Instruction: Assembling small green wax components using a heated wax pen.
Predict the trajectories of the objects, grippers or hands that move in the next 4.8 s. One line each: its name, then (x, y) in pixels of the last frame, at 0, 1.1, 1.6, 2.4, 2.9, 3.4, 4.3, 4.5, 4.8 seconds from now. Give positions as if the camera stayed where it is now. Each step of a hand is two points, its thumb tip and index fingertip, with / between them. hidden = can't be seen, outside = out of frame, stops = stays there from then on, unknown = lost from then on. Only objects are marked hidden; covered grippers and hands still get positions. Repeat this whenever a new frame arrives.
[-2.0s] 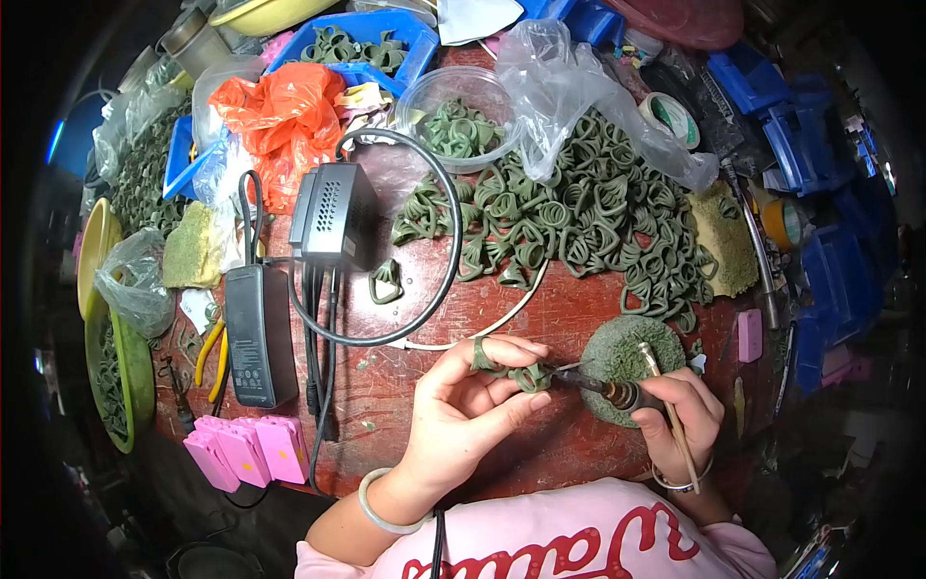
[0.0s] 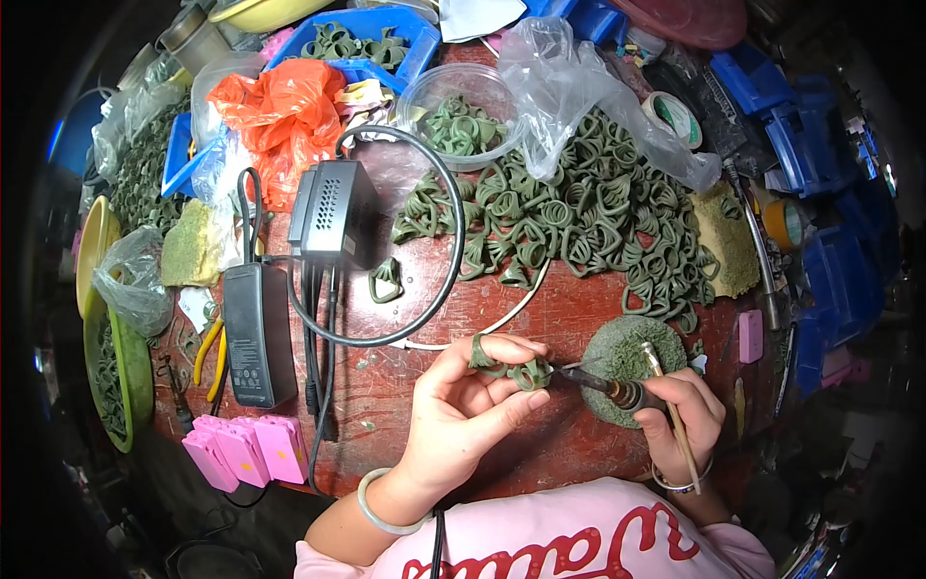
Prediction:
heated wax pen: (615, 391) (638, 374) (690, 380) (683, 308) (595, 364) (583, 391) (726, 413) (686, 376) (625, 380)
wooden-handled craft knife: (671, 413) (684, 407) (712, 402) (713, 389) (654, 395) (641, 398) (711, 405) (698, 374) (679, 406)
green wax ring: hidden (507, 371) (537, 384) (514, 398) (512, 407) (508, 403) (508, 401) (503, 400) (493, 385)
green wax ring: hidden hidden hidden hidden (556, 399) (550, 399) (551, 384) (544, 383) (529, 363)
green wax ring: hidden (478, 356) (495, 376) (502, 355) (512, 374) (503, 376) (497, 365) (491, 363) (476, 350)
right hand: (625, 416)/(648, 382) (643, 403)/(662, 376) (652, 373)/(680, 351) (633, 344)/(664, 337) (580, 403)/(606, 378) (555, 424)/(592, 389) (646, 407)/(653, 369) (647, 389)/(662, 361) (629, 402)/(656, 379)

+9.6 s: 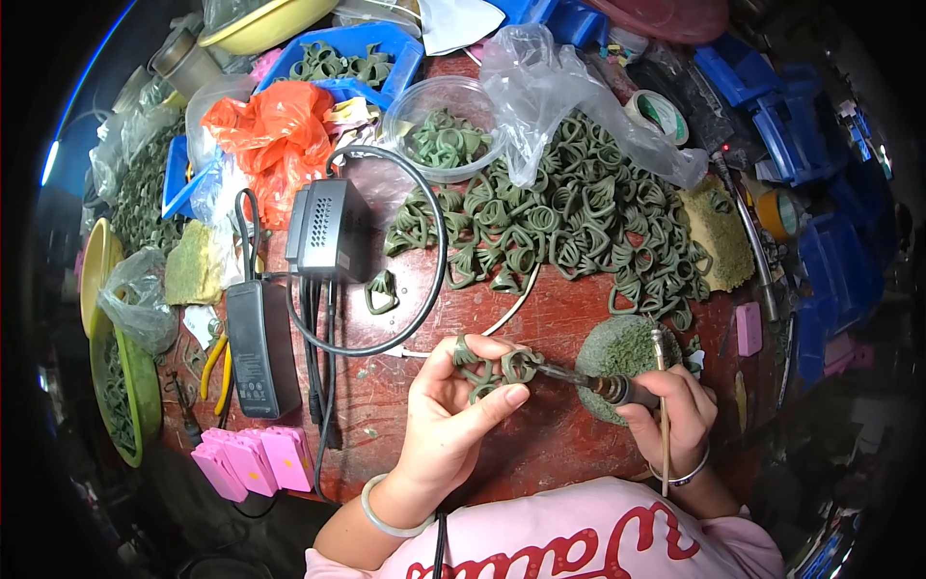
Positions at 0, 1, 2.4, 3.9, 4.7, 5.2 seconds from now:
heated wax pen: (605, 386) (600, 386) (626, 369) (623, 388) (611, 398) (605, 403)
green wax ring: (518, 366) hidden (536, 377) (537, 406) (524, 406) (523, 405)
green wax ring: (466, 355) hidden (485, 363) (507, 372) stops

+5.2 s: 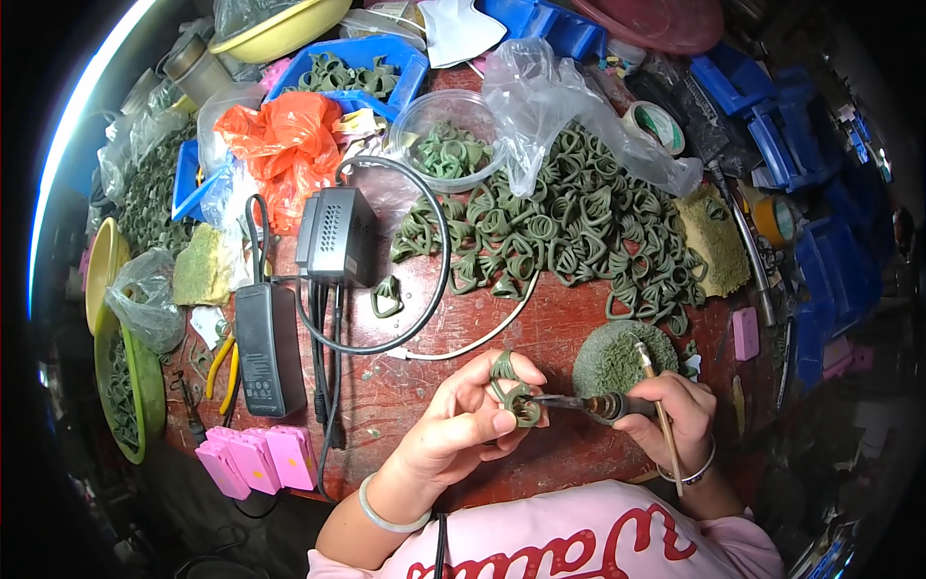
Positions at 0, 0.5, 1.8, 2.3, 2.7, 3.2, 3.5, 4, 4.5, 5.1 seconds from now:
heated wax pen: (602, 405) (604, 404) (616, 390) (551, 398) (603, 371) (595, 401) (596, 381) (644, 362) (629, 363) (633, 364)
wooden-handled craft knife: (661, 413) (664, 412) (656, 395) (618, 408) (646, 401) (637, 399) (643, 394) (675, 391) stops
green wax ring: (522, 405) (523, 407) (536, 400) (531, 410) (560, 407) (555, 412) (552, 408) (551, 405) stops
green wax ring: (503, 371) (505, 370) (503, 372) (512, 380) (520, 386) (519, 386) (510, 384) (510, 380) stops
left hand: (504, 419)/(528, 376) (504, 420)/(531, 376) (552, 420)/(534, 383) (548, 419)/(537, 389) (551, 434)/(552, 382) (553, 444)/(549, 382) (556, 445)/(545, 381) (557, 443)/(544, 377) (557, 439)/(544, 375) (554, 431)/(545, 371)
right hand: (607, 423)/(639, 397) (610, 422)/(641, 395) (594, 412)/(626, 391) (567, 416)/(579, 391) (583, 407)/(604, 385) (583, 417)/(603, 396) (581, 412)/(604, 389) (622, 382)/(643, 365) (618, 384)/(636, 369) (617, 394)/(644, 369)

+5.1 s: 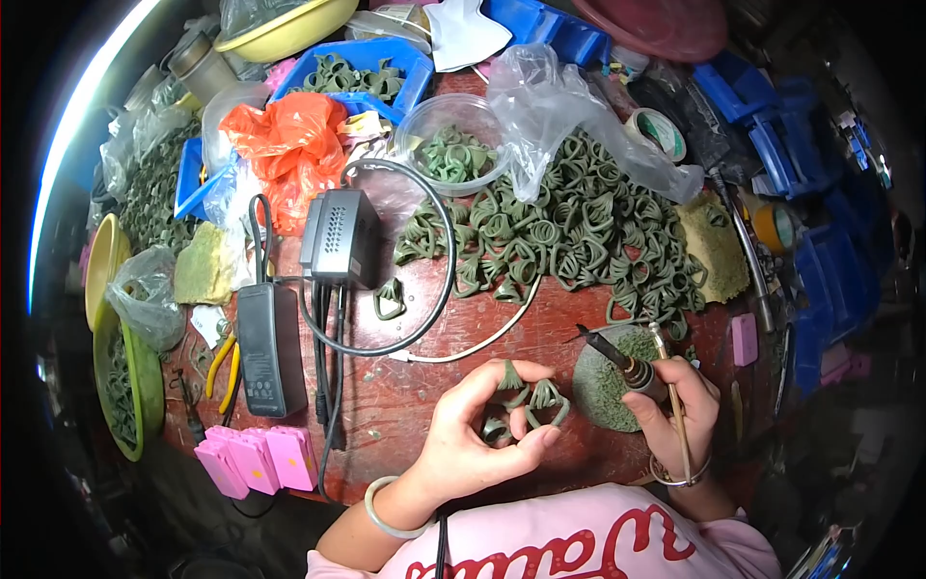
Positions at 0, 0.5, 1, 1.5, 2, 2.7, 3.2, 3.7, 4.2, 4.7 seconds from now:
heated wax pen: (631, 369) (613, 369) (612, 368) (624, 236) (626, 374) (591, 385) (577, 395) (594, 380) (707, 403) (694, 399)
wooden-handled craft knife: (673, 397) (659, 399) (657, 397) (670, 283) (658, 389) (635, 399) (635, 397) (650, 396) (679, 393) (688, 393)
green wax ring: (495, 430) (485, 412) (476, 396) (486, 408) (497, 421) (490, 420) (497, 421) (489, 418) (485, 412) (480, 407)
green wax ring: (547, 404) (527, 395) (522, 386) (519, 400) (515, 413) (507, 414) (509, 410) (501, 409) (497, 405) (492, 399)
green wax ring: hidden hidden hidden hidden (557, 402) (543, 406) (544, 406) (542, 401) (536, 393) (532, 386)
green wax ring: (511, 381) (484, 369) (476, 368) (482, 375) (525, 386) (503, 379) (511, 380) (505, 382) (494, 374) (488, 371)
left hand: (552, 435)/(543, 376) (527, 406)/(519, 359) (519, 403)/(501, 351) (500, 399)/(508, 385) (540, 428)/(555, 371) (548, 445)/(542, 370) (556, 432)/(550, 386) (546, 426)/(543, 383) (532, 416)/(528, 374) (529, 413)/(524, 367)
right hand: (615, 399)/(642, 375) (605, 398)/(631, 377) (604, 397)/(627, 377) (621, 275)/(640, 258) (578, 414)/(609, 389) (571, 422)/(593, 400) (569, 413)/(594, 391) (584, 410)/(605, 372) (645, 407)/(623, 381) (632, 391)/(634, 376)

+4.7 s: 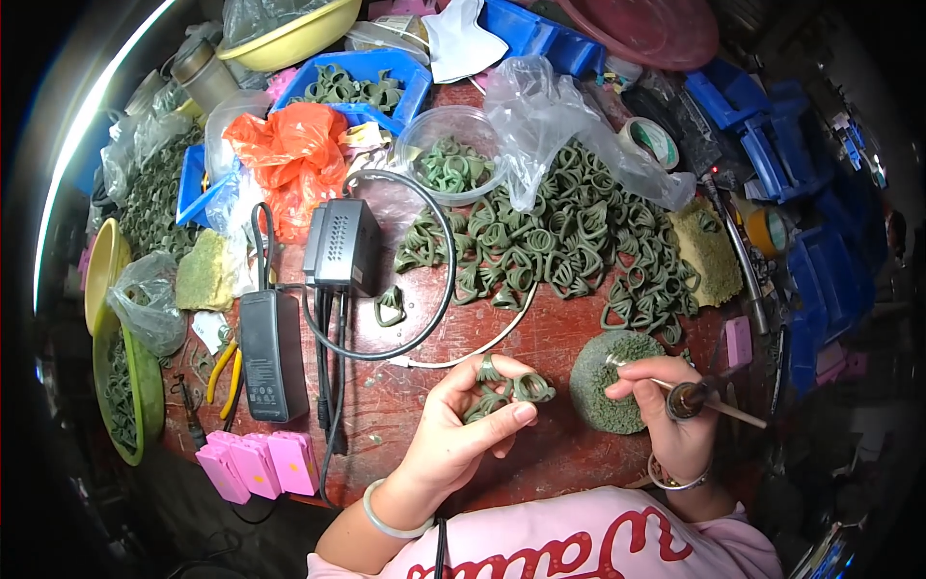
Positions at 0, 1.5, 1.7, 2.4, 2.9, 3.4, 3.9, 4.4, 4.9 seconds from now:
heated wax pen: (689, 398) (597, 392) (595, 393) (597, 393) (595, 394) (595, 395) (604, 396) (598, 397) (626, 388)
wooden-handled craft knife: (683, 392) (652, 408) (651, 409) (652, 410) (650, 411) (650, 410) (658, 412) (653, 413) (666, 407)
green wax ring: (532, 388) (519, 380) stops
green wax ring: (489, 373) (475, 365) stops
left hand: (530, 414)/(524, 370) (521, 397)/(506, 370) (518, 401)/(503, 371) (514, 397)/(505, 371) (515, 401)/(503, 371) (520, 402)/(507, 370) stops
right hand: (628, 391)/(630, 377) (605, 410)/(632, 388) (604, 411)/(631, 388) (603, 412)/(632, 388) (603, 411)/(629, 390) (602, 412)/(629, 388) (607, 416)/(633, 390) (602, 416)/(628, 393) (616, 410)/(643, 385)

